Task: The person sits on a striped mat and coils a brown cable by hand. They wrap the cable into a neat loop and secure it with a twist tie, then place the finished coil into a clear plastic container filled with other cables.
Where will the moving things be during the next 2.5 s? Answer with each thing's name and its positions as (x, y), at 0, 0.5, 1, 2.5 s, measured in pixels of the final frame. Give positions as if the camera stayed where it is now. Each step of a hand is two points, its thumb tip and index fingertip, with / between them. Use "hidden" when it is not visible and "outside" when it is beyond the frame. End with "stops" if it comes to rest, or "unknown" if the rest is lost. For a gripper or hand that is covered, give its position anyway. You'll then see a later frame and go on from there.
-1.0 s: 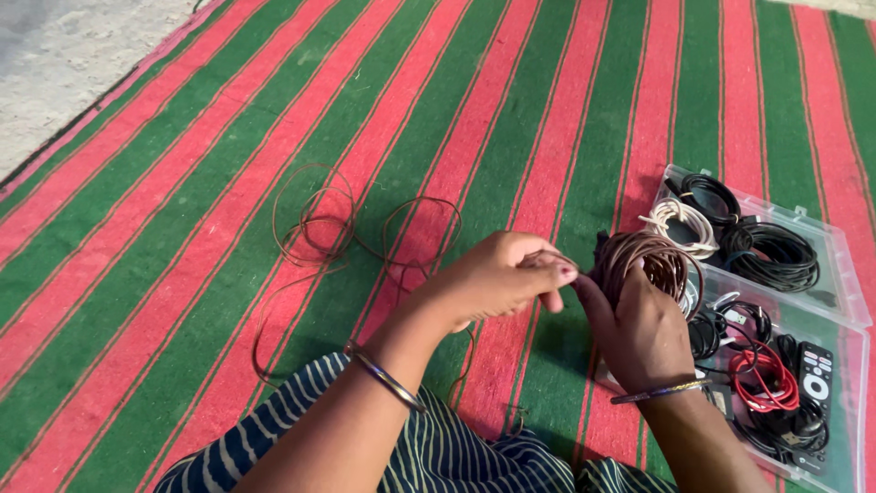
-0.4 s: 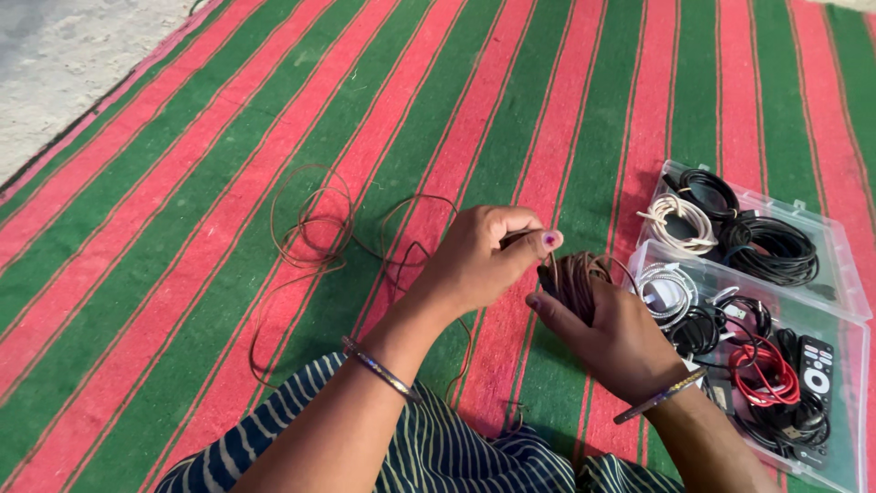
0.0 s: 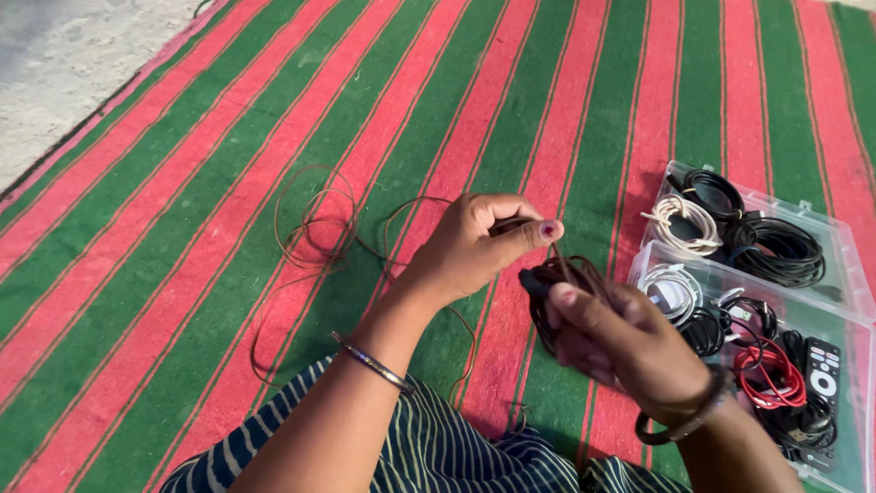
brown cable: (564, 301) (599, 289) (662, 287) (563, 316)
left hand: (554, 231)/(542, 244) (558, 239)/(554, 260) (561, 304)/(561, 303) (551, 292)/(544, 283)
right hand: (567, 295)/(561, 322) (685, 226)/(646, 265) (750, 244)/(722, 258) (571, 265)/(545, 320)

